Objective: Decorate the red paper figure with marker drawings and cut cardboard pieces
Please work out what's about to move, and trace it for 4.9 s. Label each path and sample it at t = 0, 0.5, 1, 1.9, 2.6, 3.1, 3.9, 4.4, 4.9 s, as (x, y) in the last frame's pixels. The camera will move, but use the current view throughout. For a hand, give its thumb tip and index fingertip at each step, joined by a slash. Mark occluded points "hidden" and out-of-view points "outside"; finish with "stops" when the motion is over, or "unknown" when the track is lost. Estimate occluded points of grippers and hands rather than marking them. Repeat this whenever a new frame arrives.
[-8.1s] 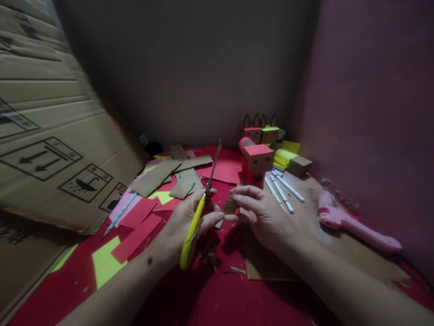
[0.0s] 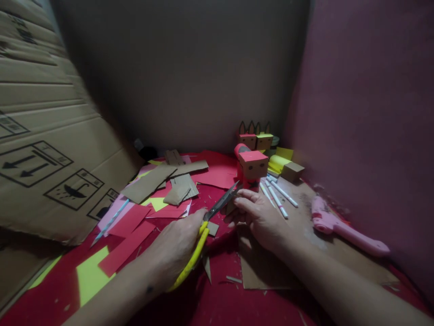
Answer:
scissors with yellow and red handles: (207, 220) (207, 221) (202, 218) (189, 208) (204, 219) (209, 221) (200, 206) (189, 199) (181, 212)
small pointed cardboard cutout: (231, 205) (231, 205) (231, 202) (217, 220) (236, 197) (236, 201) (230, 200) stops
right hand: (231, 200)/(230, 203) (230, 199)/(230, 201) (227, 202)/(230, 204) (216, 223)/(218, 225) (232, 199)/(237, 198) (233, 197)/(238, 194) (226, 209)/(225, 194) (230, 210)/(227, 202) (227, 205)/(230, 208)

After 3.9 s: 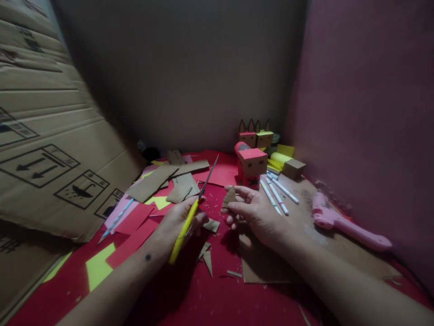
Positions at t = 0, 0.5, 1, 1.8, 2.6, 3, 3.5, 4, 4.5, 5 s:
scissors with yellow and red handles: (197, 201) (190, 196) (181, 207) stops
small pointed cardboard cutout: (229, 197) (230, 197) (229, 196) (223, 200) (222, 214) (224, 216) stops
left hand: (211, 217)/(206, 214) (189, 208)/(190, 199) (203, 210)/(204, 204) (211, 221)/(205, 216) (221, 201)/(218, 195) (225, 214)/(223, 209) (226, 221)/(224, 219) stops
right hand: (225, 206)/(225, 192) (230, 207)/(227, 199) (227, 202)/(230, 205) (226, 203)/(231, 206) (221, 214)/(232, 209) (222, 221)/(216, 222) (223, 230)/(214, 226) stops

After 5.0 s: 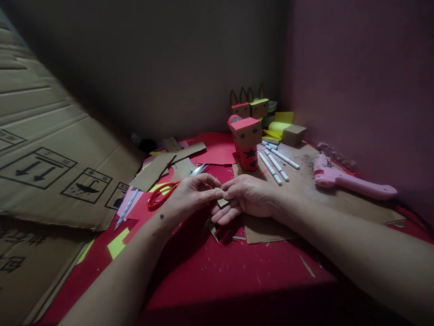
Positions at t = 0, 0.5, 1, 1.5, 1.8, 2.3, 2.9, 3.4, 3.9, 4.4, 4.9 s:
small pointed cardboard cutout: (222, 191) (219, 186) (218, 187) (217, 187) (217, 187) (216, 186) (217, 185) (214, 182) (214, 181) (212, 184) (212, 185)
left hand: (226, 193)/(221, 191) (224, 186)/(217, 194) (224, 187)/(218, 193) (224, 187)/(220, 193) (224, 187)/(219, 193) (225, 188)/(218, 193) (227, 187)/(220, 193) (223, 187)/(218, 191) (220, 185)/(219, 190) (220, 190)/(220, 188) (218, 190)/(218, 190)
right hand: (225, 203)/(214, 200) (219, 199)/(205, 193) (224, 199)/(205, 195) (226, 198)/(207, 195) (226, 201)/(215, 195) (222, 202)/(206, 195) (224, 202)/(216, 195) (217, 200)/(209, 193) (215, 198)/(198, 181) (218, 195)/(203, 168) (218, 197)/(205, 163)

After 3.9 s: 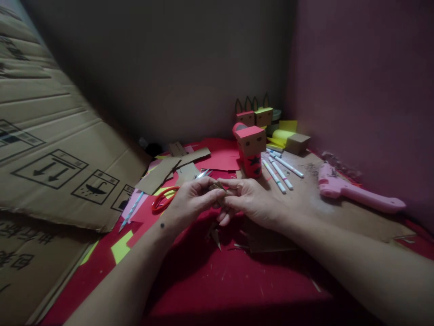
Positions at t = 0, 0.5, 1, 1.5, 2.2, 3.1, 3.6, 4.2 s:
left hand: (225, 191)/(224, 196) (225, 196)/(225, 194) (224, 197)/(223, 197) (220, 194)/(219, 194) (216, 194)/(214, 192) (216, 179)/(219, 178) (225, 190)/(225, 193) (225, 194)/(225, 197)
right hand: (220, 204)/(203, 186) (222, 201)/(208, 174) (222, 203)/(211, 169) (218, 200)/(207, 177) (223, 199)/(229, 214) unknown

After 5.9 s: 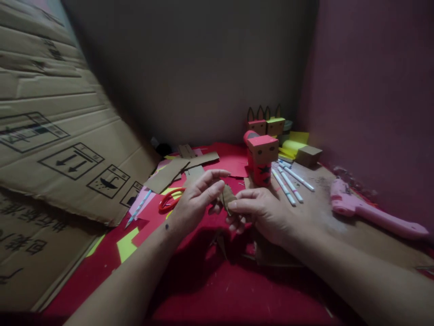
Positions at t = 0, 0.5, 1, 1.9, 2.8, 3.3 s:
small pointed cardboard cutout: (228, 197) (224, 193) (225, 197) (229, 198) (228, 207) (228, 208)
left hand: (226, 183)/(230, 177) (234, 195)/(228, 199) (232, 197)/(230, 202) (234, 203)/(232, 199) (233, 204)/(234, 192) (232, 206)/(236, 191)
right hand: (227, 208)/(227, 212) (226, 206)/(226, 212) (226, 208)/(229, 211) (231, 205)/(236, 208) stops

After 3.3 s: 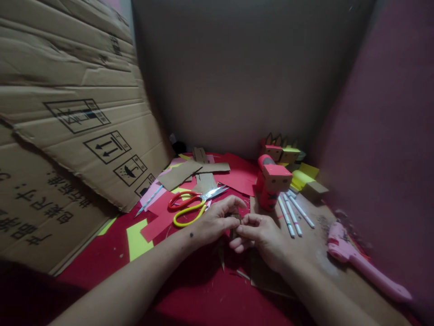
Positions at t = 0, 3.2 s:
scissors with yellow and red handles: (202, 200) (217, 242)
small pointed cardboard cutout: (237, 225) (251, 212)
left hand: (241, 225)/(246, 212) (209, 255)/(212, 252)
right hand: (233, 230)/(241, 229) (250, 209)/(252, 215)

